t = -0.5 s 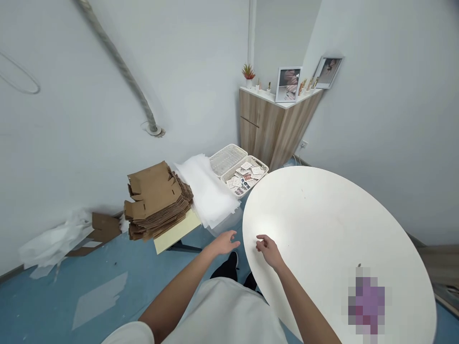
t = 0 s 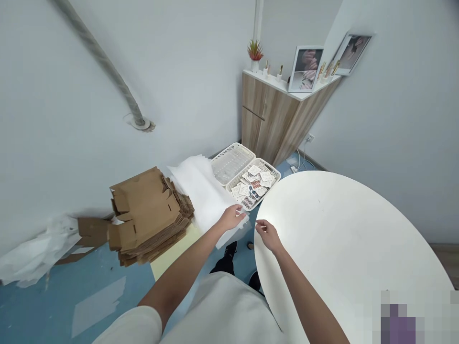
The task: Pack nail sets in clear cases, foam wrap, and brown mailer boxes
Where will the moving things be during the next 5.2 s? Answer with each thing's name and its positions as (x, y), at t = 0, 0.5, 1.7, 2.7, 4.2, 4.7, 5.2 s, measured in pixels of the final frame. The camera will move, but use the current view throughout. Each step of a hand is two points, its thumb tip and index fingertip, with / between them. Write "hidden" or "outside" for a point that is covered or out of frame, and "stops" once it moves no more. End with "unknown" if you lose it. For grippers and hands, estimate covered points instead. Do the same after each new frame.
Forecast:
white card of reddish press-on nails: (256, 184) (256, 184) (250, 186) (283, 239) (304, 260) stops
left hand: (246, 214)/(244, 208) (255, 192)/(255, 189) unknown
right hand: (258, 226)/(256, 222) (256, 197)/(256, 190) (252, 191)/(253, 189) (293, 246)/(290, 243) (312, 272)/(311, 260) (316, 272)/(314, 260) (304, 281)/(316, 261)

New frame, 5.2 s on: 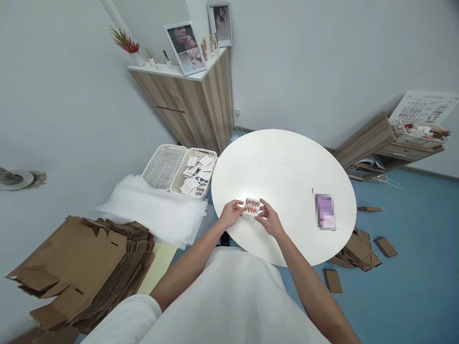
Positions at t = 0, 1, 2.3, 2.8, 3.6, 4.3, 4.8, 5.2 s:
white card of reddish press-on nails: (252, 206) (228, 201) (224, 189) stops
left hand: (245, 209)/(244, 205) (224, 207)/(226, 196) (222, 199)/(220, 187) (221, 198)/(220, 187) (223, 207)/(220, 198) (180, 208)/(178, 202) (157, 188)/(159, 181) (160, 186)/(161, 181)
right hand: (256, 218)/(260, 200) (234, 208)/(235, 195) (226, 195)/(233, 187) (227, 195)/(233, 187) (235, 205)/(237, 200) (194, 201)/(195, 198) (164, 188)/(165, 179) (161, 186)/(173, 177)

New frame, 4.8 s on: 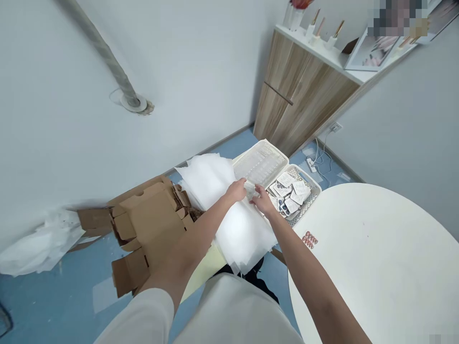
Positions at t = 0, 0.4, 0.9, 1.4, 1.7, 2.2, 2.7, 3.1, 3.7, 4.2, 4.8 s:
clear hinged plastic case: hidden hidden (252, 183) (261, 189) (295, 224) outside outside outside outside outside outside
left hand: (243, 189)/(246, 180) (245, 187)/(245, 179) (244, 186)/(245, 176) (255, 188)/(257, 179) (285, 218)/(286, 212) (363, 341)/(352, 330) outside outside outside outside outside
right hand: (253, 198)/(255, 184) (249, 191)/(259, 182) (253, 189)/(260, 179) (271, 195)/(278, 184) (309, 235)/(311, 222) outside outside outside outside outside outside

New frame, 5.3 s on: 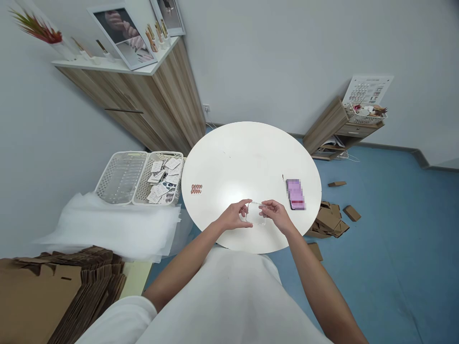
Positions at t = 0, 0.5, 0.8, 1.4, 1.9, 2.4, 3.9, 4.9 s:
clear hinged plastic case: (255, 212) (256, 213) (256, 214) (258, 211) (260, 210) (259, 207) (251, 213) (250, 203)
left hand: (252, 228)/(254, 202) (253, 226)/(252, 202) (254, 227)/(253, 203) (257, 224)/(254, 201) (258, 223)/(255, 200) (256, 222)/(253, 197) (243, 222)/(245, 216) (243, 219)/(241, 211)
right hand: (264, 209)/(262, 204) (261, 227)/(260, 212) (261, 227)/(261, 215) (261, 223)/(263, 212) (262, 222)/(264, 210) (261, 219)/(264, 208) (257, 222)/(259, 214) (256, 222)/(258, 214)

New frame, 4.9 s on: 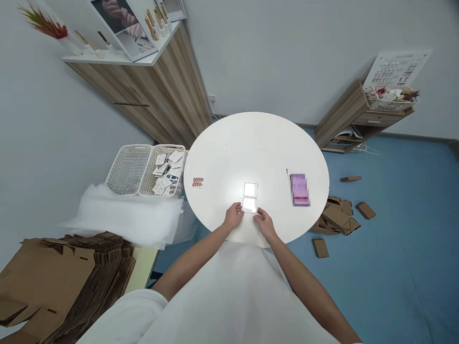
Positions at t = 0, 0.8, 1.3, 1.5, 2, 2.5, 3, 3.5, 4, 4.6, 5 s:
white card of reddish press-on nails: (198, 183) (198, 183) (198, 183) (198, 183) (198, 184) (208, 193) (242, 210) (250, 206) stops
left hand: (243, 213)/(241, 205) (222, 212)/(222, 205) (194, 190)/(192, 176) (195, 190)/(195, 176) (195, 191)/(197, 179) (205, 201)/(207, 186) (237, 219)/(239, 202) (245, 215)/(246, 199) (246, 213)/(246, 199) (246, 212)/(245, 196) (242, 210)/(244, 210)
right hand: (255, 217)/(259, 209) (243, 218)/(243, 213) (209, 197)/(210, 187) (204, 191)/(207, 179) (204, 191)/(205, 179) (215, 201)/(217, 186) (247, 219)/(249, 203) (255, 214)/(256, 199) (256, 213)/(256, 198) (256, 212)/(257, 196) (257, 213)/(257, 201)

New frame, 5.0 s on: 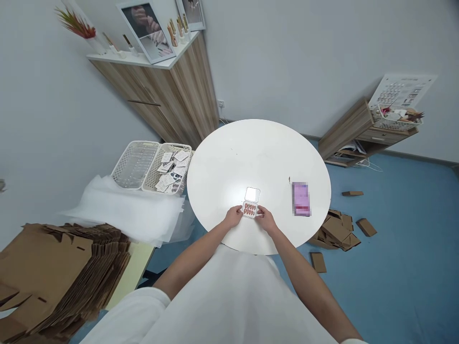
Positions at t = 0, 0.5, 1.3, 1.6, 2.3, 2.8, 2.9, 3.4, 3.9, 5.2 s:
white card of reddish press-on nails: (250, 209) (251, 220) (253, 218) (252, 216) (255, 217) (236, 208) (229, 206) (199, 188) (197, 178) (196, 178)
clear hinged plastic case: (250, 203) (252, 212) (253, 217) (252, 215) (255, 216) (236, 208) (229, 206) (198, 188) (197, 178) (196, 178)
left hand: (242, 215)/(244, 215) (244, 221)/(243, 217) (245, 220)/(244, 215) (244, 218)/(244, 214) (249, 221)/(247, 221) (230, 217)/(227, 208) (223, 213)/(220, 205) (194, 192)/(193, 188) (195, 183)/(194, 180) (160, 229)/(155, 224)
right hand: (257, 218)/(258, 207) (261, 221)/(260, 213) (266, 211)/(261, 208) (260, 220)/(260, 212) (260, 223)/(262, 214) (241, 215)/(244, 208) (233, 211)/(237, 205) (203, 194)/(208, 188) (198, 185)/(202, 180) (168, 224)/(167, 220)

